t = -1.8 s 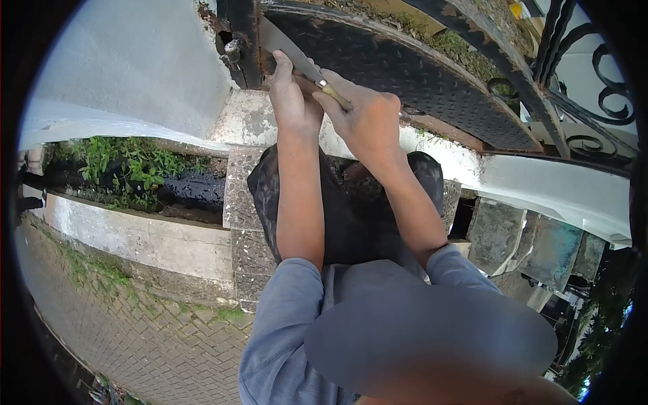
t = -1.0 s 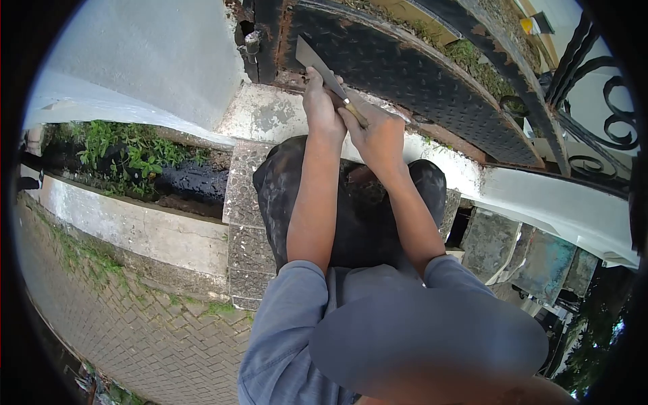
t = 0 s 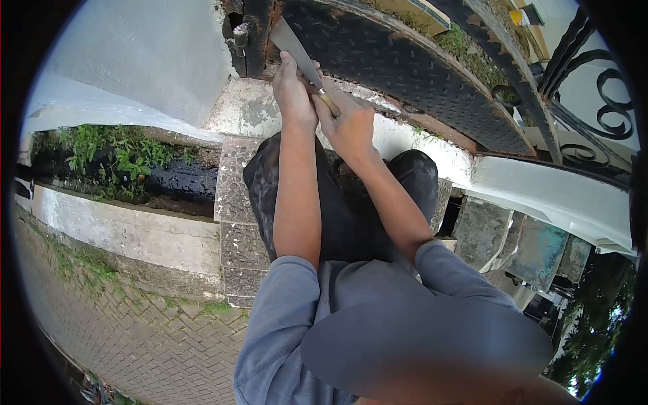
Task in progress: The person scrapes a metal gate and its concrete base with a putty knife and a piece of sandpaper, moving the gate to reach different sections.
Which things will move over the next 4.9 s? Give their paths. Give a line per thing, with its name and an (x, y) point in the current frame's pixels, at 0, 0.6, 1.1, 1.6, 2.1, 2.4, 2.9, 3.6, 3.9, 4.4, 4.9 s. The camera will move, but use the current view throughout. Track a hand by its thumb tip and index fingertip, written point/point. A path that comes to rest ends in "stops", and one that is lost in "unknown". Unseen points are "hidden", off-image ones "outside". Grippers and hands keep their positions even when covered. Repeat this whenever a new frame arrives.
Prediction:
putty knife with wooden handle: (305, 65) (315, 60) (301, 80) (309, 83) (322, 72) (365, 71) (303, 91) (330, 119) (355, 126) (401, 136) (484, 178)
left hand: (276, 56)/(303, 58) (234, 95)/(241, 91) (233, 130)/(236, 124) (248, 127)/(243, 105) (276, 52)/(241, 23) (304, 63)/(288, 13) (253, 103)/(240, 111) (365, 34)/(369, 14) (369, 29)/(357, 3) (366, 26)/(348, 2) (352, 42)/(303, 32)
right hand: (324, 106)/(330, 81) (322, 103)/(337, 81) (308, 114)/(320, 85) (307, 122)/(319, 91) (318, 115)/(332, 92) (353, 100)/(366, 86) (306, 119)/(309, 99) (331, 141)/(327, 141) (347, 129)/(337, 132) (397, 132)/(390, 136) (476, 184)/(477, 176)

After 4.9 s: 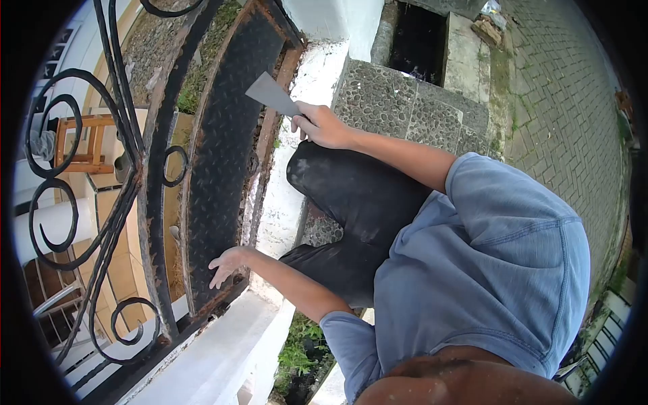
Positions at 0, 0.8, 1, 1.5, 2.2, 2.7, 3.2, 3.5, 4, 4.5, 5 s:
putty knife with wooden handle: (287, 105) (270, 8) (274, 6) (264, 3) (271, 5) (261, 16) (273, 6) (262, 13) (268, 5) (270, 5) (245, 23)
left hand: (206, 267)/(210, 286) (230, 228)/(226, 209) (231, 210)/(236, 190) (188, 211)/(173, 218) (186, 209)/(175, 220) (184, 205)/(171, 217) (182, 206)/(169, 217) (184, 210)/(170, 222) (187, 209)/(172, 221) stops
right hand: (294, 120)/(286, 118) (290, 25)/(271, 7) (295, 18)/(280, 6) (288, 10)/outside (288, 16)/(282, 8) (287, 17)/(279, 7) (290, 16)/(284, 9) (286, 19)/(280, 11) (287, 14)/(280, 5) (286, 14)/(280, 6) (274, 23)/(261, 14)

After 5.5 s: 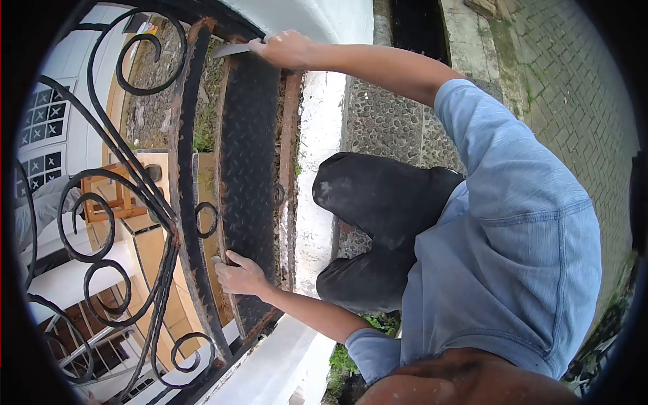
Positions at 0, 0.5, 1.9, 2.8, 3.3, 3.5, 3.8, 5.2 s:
putty knife with wooden handle: (246, 48) (236, 101) (297, 70) (263, 227) (250, 280) (263, 295) (247, 305) (235, 311)
left hand: (225, 253)/(216, 263) (227, 251)/(218, 262) (226, 252)/(220, 260) (293, 240)/(268, 247) (293, 243)/(268, 250) (286, 252)/(268, 255) (290, 247)/(267, 255) (297, 242)/(270, 246)
right hand: (259, 78)/(244, 74) (262, 89)/(247, 83) (304, 78)/(304, 74) (263, 227)/(264, 230) (256, 288)/(261, 283) (271, 298)/(272, 294) (253, 301)/(251, 302) (235, 307)/(235, 313)

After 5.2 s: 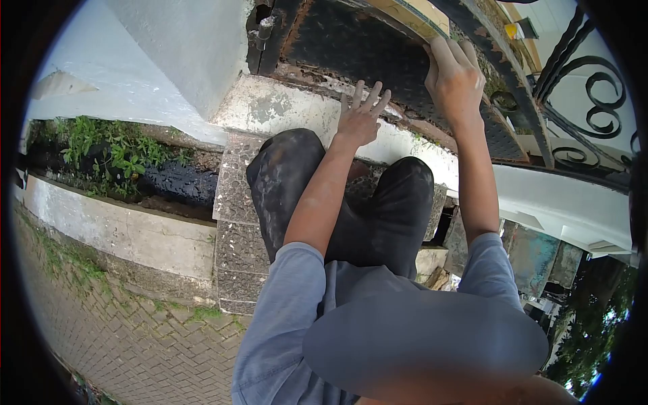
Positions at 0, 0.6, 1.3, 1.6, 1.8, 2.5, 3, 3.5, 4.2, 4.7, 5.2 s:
putty knife with wooden handle: (423, 43) (428, 58) (490, 150) (525, 159) (538, 144) (544, 181) (550, 187) (545, 182) (537, 168) (558, 163) (564, 144)
left hand: (378, 125)/(388, 93) (377, 124)/(388, 92) (384, 122)/(388, 97) (482, 93)/(496, 77) (511, 89)/(529, 70) (536, 103)/(512, 66) unknown
right hand: (432, 52)/(429, 48) (415, 65)/(418, 65) (488, 166)/(500, 149) (517, 171)/(535, 162) (529, 155)/(546, 145) (541, 190)/(548, 184) (541, 192)/(547, 188) (542, 191)/(548, 188) (538, 169)/(538, 162) (552, 168)/(555, 169) (567, 162)/(573, 148)

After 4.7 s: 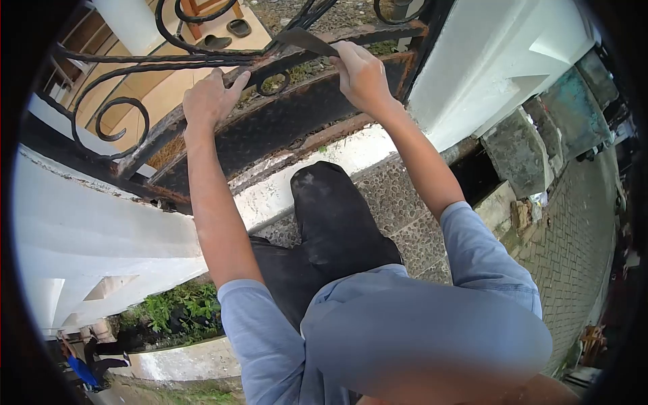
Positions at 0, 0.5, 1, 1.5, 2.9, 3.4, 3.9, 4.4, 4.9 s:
putty knife with wooden handle: (328, 50) (298, 38) (320, 31) (339, 27) (182, 186) (193, 194) (227, 204) (231, 225) (226, 225)
left hand: (247, 74)/(218, 81) (252, 80)/(218, 81) (250, 80)/(218, 81) (246, 81)/(216, 88) (170, 189)/(186, 176) (182, 202)/(192, 190) (222, 210)/(228, 208) (216, 230)/(216, 233) (219, 220)/(223, 224)
right hand: (333, 60)/(335, 56) (328, 34)/(312, 22) (324, 38)/(315, 27) (356, 31)/(347, 18) (192, 198)/(193, 189) (199, 202)/(200, 196) (235, 209)/(236, 204) (227, 223)/(231, 227) (219, 225)/(221, 226)

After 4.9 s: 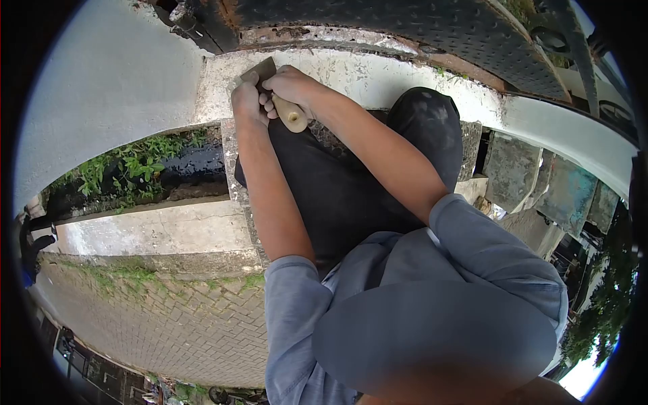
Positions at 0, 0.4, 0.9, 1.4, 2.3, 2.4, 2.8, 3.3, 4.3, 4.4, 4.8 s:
putty knife with wooden handle: (273, 91) (272, 100) (301, 85) (355, 93) (485, 112) (488, 114) (470, 111) (470, 132) (449, 127) (449, 117) (444, 125)
left hand: (257, 75)/(265, 86) (252, 82)/(273, 79) (283, 69)/(302, 78) (303, 84)/(299, 85) (353, 127)/(365, 102) (353, 126)/(365, 101) (351, 124)/(365, 94) (358, 114)/(368, 92) (448, 109)/(445, 123) (444, 103)/(442, 120) (440, 102)/(440, 119)
right hand: (267, 89)/(266, 89) (285, 99)/(277, 93) (318, 92)/(310, 88) (366, 98)/(357, 91) (480, 120)/(481, 110) (483, 122)/(482, 117) (464, 127)/(462, 123) (467, 143)/(462, 141) (457, 135)/(452, 135) (457, 127)/(453, 127) (454, 128)/(446, 127)

